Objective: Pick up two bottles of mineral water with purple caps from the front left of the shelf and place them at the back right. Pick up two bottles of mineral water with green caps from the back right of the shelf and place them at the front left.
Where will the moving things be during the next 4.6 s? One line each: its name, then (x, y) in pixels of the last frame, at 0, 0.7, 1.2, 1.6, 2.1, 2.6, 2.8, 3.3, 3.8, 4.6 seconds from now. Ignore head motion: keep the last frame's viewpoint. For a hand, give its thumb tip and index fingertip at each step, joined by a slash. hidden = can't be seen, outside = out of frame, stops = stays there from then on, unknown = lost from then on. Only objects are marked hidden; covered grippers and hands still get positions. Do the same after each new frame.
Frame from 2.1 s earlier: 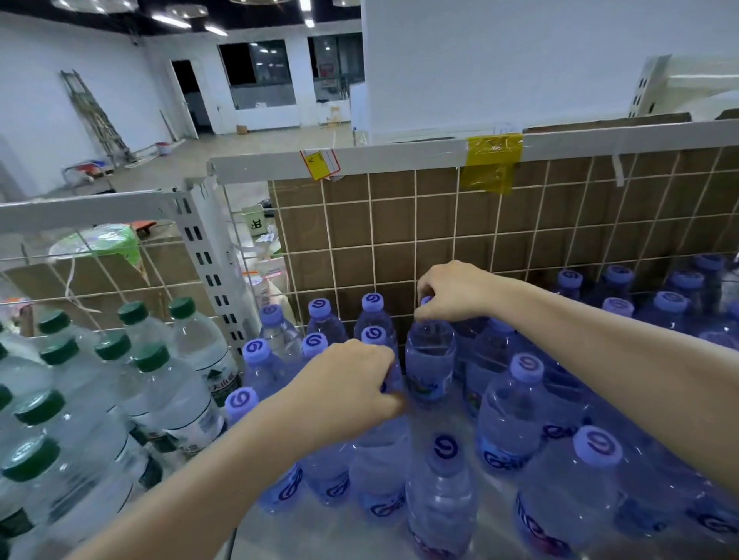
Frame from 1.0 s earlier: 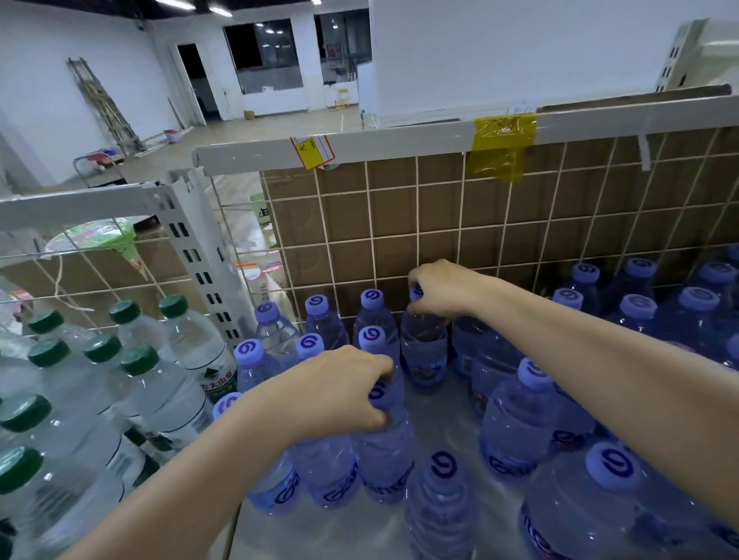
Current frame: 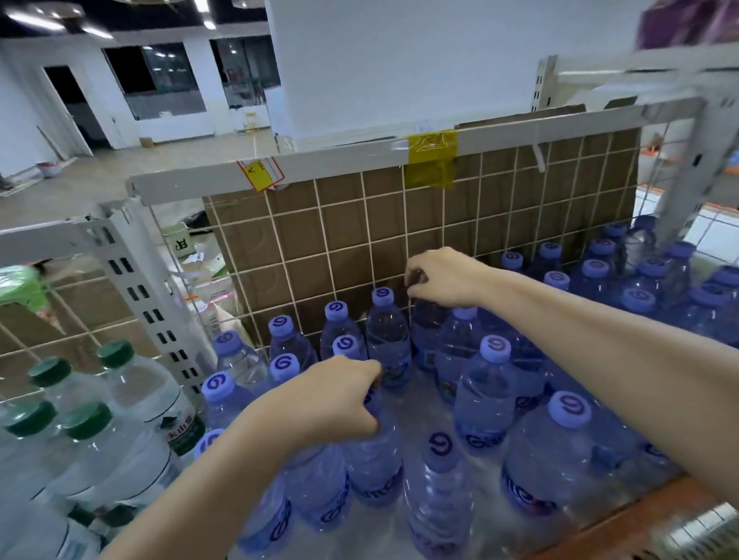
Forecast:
purple-capped water bottle: (372, 450) (380, 444) (386, 440) stops
purple-capped water bottle: (439, 496) (437, 490) (451, 499) (457, 498) (451, 440) (447, 426) (450, 426) (465, 439) stops
purple-capped water bottle: (460, 352) (479, 337) (473, 341) (423, 374) (416, 363) (356, 370) stops
purple-capped water bottle: (485, 398) (485, 398) (485, 398) (485, 398) (485, 398) (485, 398) (485, 398) (485, 398) (489, 406) (500, 406)
purple-capped water bottle: hidden (546, 359) (546, 359) (546, 359) (546, 359) (546, 359) (546, 359) (543, 352) (503, 346) (461, 329)
purple-capped water bottle: (428, 329) (428, 329) (428, 329) (428, 329) (428, 329) (428, 329) (428, 329) (428, 329) (428, 329) (435, 300)
left hand: (375, 414)/(369, 390) (482, 444)/(431, 413) (460, 446)/(425, 441) (464, 453)/(436, 439) (452, 401)/(432, 386) (427, 383)/(427, 372) (436, 386)/(428, 368) (528, 350)/(505, 323) (510, 359)/(486, 340) (505, 363)/(495, 347)
right hand: (408, 289)/(407, 286) (452, 325)/(469, 309) (443, 326)/(461, 311) (398, 342)/(395, 325) (394, 348)/(387, 322) (451, 325)/(451, 318) (465, 319)/(476, 320) (515, 338)/(523, 323) (465, 315)/(480, 307) (436, 283)/(439, 270)

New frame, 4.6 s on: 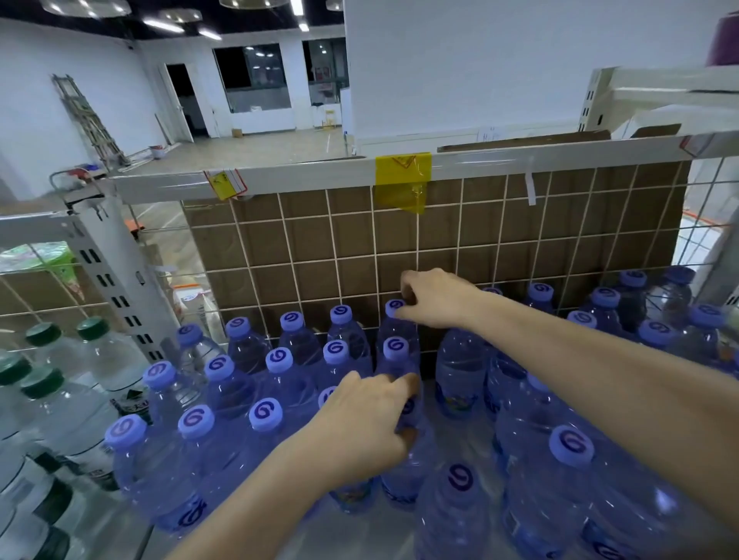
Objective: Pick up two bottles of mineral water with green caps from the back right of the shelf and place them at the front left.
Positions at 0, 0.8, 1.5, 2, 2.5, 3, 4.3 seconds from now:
purple-capped water bottle: (406, 456) (405, 453) (416, 468) stops
purple-capped water bottle: (453, 516) (453, 516) (453, 516) (450, 517) (474, 463) (457, 398) (467, 347)
purple-capped water bottle: (461, 369) (461, 369) (461, 369) (472, 367) (468, 337) (452, 323) (442, 317)
left hand: (419, 411)/(414, 392) (421, 417)/(396, 392) (431, 390)/(421, 357) (466, 482)/(453, 453) (487, 412)/(465, 397) (458, 358)/(455, 344) (547, 385)/(524, 370)
right hand: (392, 311)/(404, 297) (385, 324)/(396, 302) (466, 295)/(456, 293) (454, 344)/(467, 327) (441, 312)/(452, 298) (433, 317)/(429, 298) (506, 349)/(525, 337)

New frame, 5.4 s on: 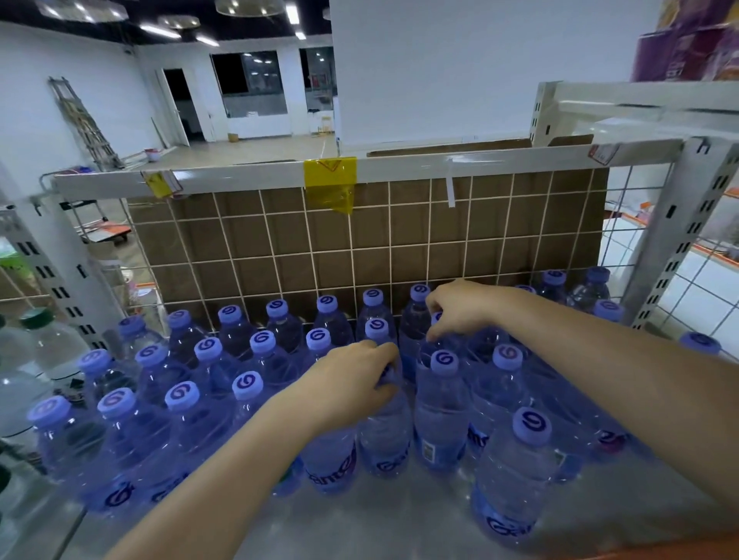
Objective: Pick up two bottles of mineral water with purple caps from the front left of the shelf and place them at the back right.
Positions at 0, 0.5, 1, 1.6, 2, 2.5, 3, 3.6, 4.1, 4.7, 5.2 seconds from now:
purple-capped water bottle: (385, 425) (387, 428) (404, 410) stops
purple-capped water bottle: (441, 412) (441, 412) (439, 421) (439, 423) (439, 421) (439, 421) (443, 432) stops
purple-capped water bottle: (416, 323) (416, 323) (416, 323) (422, 306) stops
left hand: (394, 382)/(391, 371) (417, 372)/(405, 338) (450, 375)/(447, 348) (451, 367)/(441, 349) (452, 368)/(438, 346) (453, 373)/(437, 349) (476, 357)/(453, 331) (513, 371)/(497, 343) (504, 366)/(496, 341) (512, 371)/(491, 342) (512, 375)/(490, 351)
right hand: (425, 337)/(438, 329) (425, 337)/(438, 328) (414, 333)/(423, 323) (415, 290)/(424, 288) (407, 308)/(410, 289) (412, 309)/(418, 291) (478, 281)/(477, 275) (463, 331)/(481, 319) (454, 333)/(467, 323) (447, 303)/(455, 295) (455, 303)/(452, 289)

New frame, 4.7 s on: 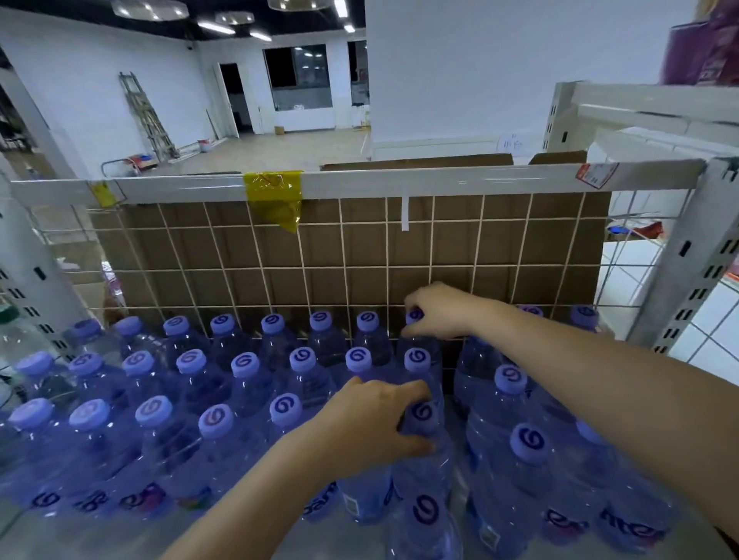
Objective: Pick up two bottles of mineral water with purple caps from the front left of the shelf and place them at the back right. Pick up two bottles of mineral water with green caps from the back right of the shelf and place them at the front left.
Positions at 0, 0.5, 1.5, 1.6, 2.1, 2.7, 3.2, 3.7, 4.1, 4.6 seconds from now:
purple-capped water bottle: (423, 456) (422, 458) (423, 421) (423, 421) (423, 421) (423, 421) hidden hidden hidden hidden
purple-capped water bottle: (510, 491) (510, 491) (508, 507) (508, 506) (507, 503) (505, 502) (492, 477) (491, 481) (498, 486) (498, 486)
purple-capped water bottle: (476, 369) (476, 369) (478, 356) (473, 353) (471, 355) (471, 338) stops
purple-capped water bottle: (497, 413) (497, 413) (497, 413) (497, 413) (497, 413) (514, 388) (478, 375) (484, 370) (480, 369) (477, 369)
purple-capped water bottle: hidden hidden (568, 405) (568, 405) (568, 405) (568, 405) (568, 405) (568, 405) (568, 405) (569, 376)
left hand: (437, 432)/(426, 392) (437, 437)/(422, 402) (542, 470)/(524, 444) (540, 469)/(530, 442) (542, 470)/(531, 434) (533, 462)/(513, 430) (503, 432)/(500, 403) (506, 438)/(515, 414) (547, 420)/(533, 384) (612, 456)/(607, 407)
right hand: (400, 335)/(413, 325) (405, 337)/(412, 318) (461, 337)/(471, 323) (458, 332)/(464, 316) (457, 337)/(462, 315) (478, 382)/(499, 374) (457, 365)/(472, 359) (465, 349)/(493, 353) (555, 342)/(582, 341) (548, 375)/(562, 365)

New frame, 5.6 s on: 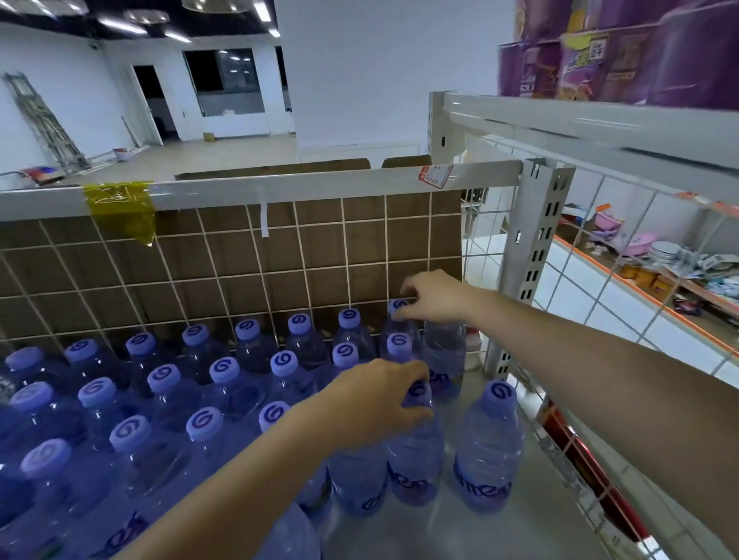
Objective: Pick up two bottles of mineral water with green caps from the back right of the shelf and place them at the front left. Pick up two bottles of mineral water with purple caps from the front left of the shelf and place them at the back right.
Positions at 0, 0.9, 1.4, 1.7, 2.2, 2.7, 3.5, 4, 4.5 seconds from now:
purple-capped water bottle: (488, 448) (488, 448) (488, 448) (486, 455) (507, 443) (490, 345) (449, 339) (450, 334) (452, 343)
purple-capped water bottle: (289, 537) (289, 537) (289, 537) (285, 559) (383, 556) (478, 444) (473, 442) stops
left hand: (431, 407)/(418, 386) (418, 393)/(402, 368) (365, 436)/(328, 426) (308, 515)/(265, 509) (410, 492)/(381, 473) (514, 391)/(504, 354) (502, 390)/(504, 377) (488, 379)/(500, 366) (485, 387)/(497, 369)
right hand: (389, 315)/(401, 292) (392, 317)/(398, 293) (428, 342)/(447, 338) (461, 406)/(499, 402) (489, 402)/(508, 384) (484, 344)/(490, 333) (441, 349)/(443, 338) (428, 333)/(444, 337) (428, 335)/(445, 342)

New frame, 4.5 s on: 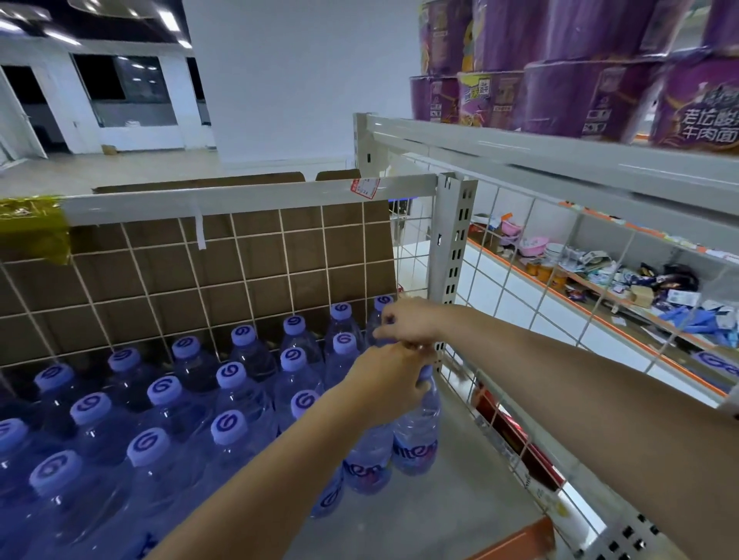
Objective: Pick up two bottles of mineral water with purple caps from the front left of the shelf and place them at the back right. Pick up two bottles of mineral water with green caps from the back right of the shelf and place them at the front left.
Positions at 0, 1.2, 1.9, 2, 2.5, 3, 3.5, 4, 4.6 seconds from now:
purple-capped water bottle: (393, 337) (386, 364) hidden hidden hidden hidden hidden hidden hidden
left hand: (424, 369)/(433, 354) (304, 353)/(303, 357) (25, 495)/(35, 495) outside outside unknown
right hand: (371, 332)/(387, 337) (389, 325)/(382, 330) (202, 411)/(212, 419) (166, 436)/(176, 440) outside outside outside outside outside

